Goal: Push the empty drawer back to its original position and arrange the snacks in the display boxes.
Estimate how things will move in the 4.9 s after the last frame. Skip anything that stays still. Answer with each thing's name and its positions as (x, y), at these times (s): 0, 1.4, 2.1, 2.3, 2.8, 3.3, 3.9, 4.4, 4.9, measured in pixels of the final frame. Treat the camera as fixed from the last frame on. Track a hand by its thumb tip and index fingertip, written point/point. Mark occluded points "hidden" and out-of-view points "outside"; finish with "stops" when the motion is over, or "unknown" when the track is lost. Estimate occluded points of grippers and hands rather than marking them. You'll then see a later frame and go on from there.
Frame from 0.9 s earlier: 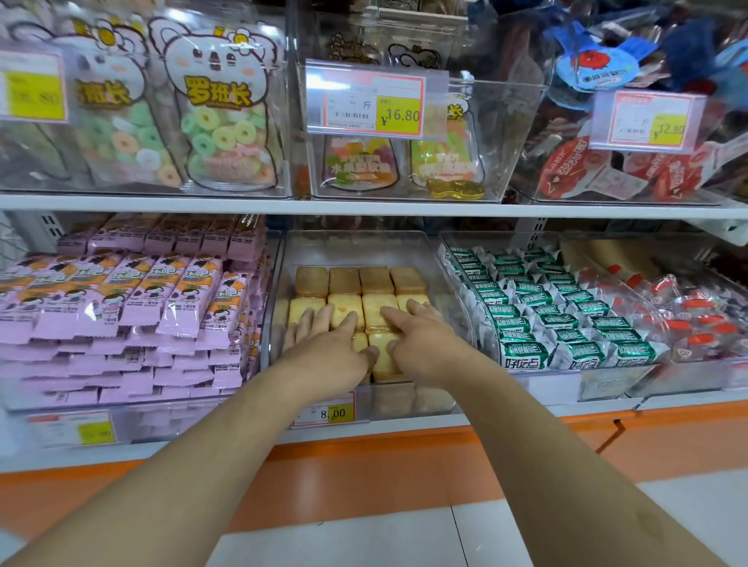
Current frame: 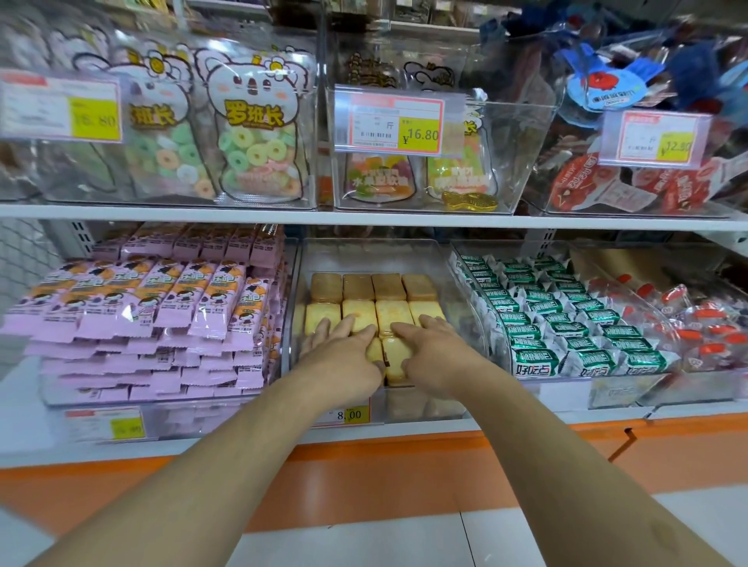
left hand: (381, 360)/(375, 317) (111, 379)/(104, 268) (115, 369)/(100, 264) (112, 340)/(104, 258) (135, 253)/(143, 256) (151, 256)/(169, 221) (146, 250)/(171, 223) (136, 259)/(158, 259) (78, 359)/(118, 284)
right hand: (414, 361)/(393, 315) (192, 389)/(148, 272) (196, 390)/(158, 271) (194, 366)/(163, 269) (201, 252)/(229, 257) (185, 259)/(198, 219) (179, 249)/(201, 217) (185, 252)/(199, 267) (208, 381)/(210, 284)

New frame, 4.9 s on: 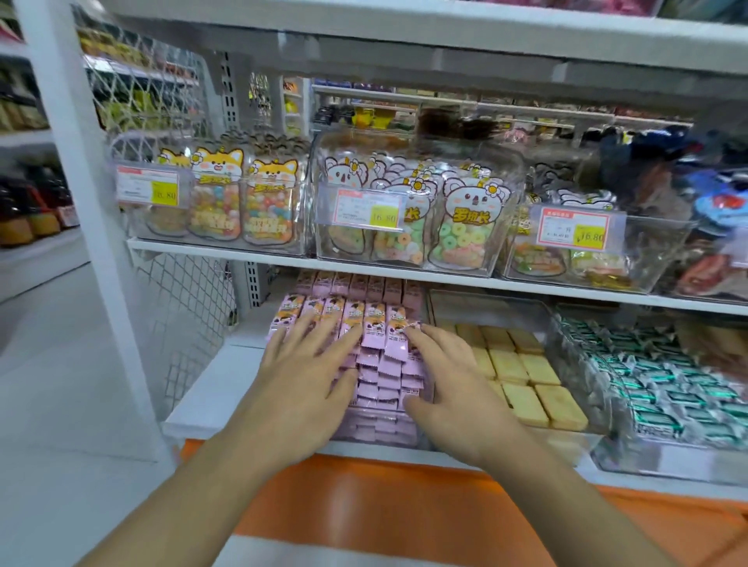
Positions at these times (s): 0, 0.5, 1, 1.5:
left hand: (350, 364)/(359, 317) (341, 363)/(340, 316) (356, 360)/(354, 311) (353, 362)/(349, 312)
right hand: (407, 394)/(409, 323) (390, 392)/(395, 320) (399, 393)/(405, 319) (413, 403)/(417, 336)

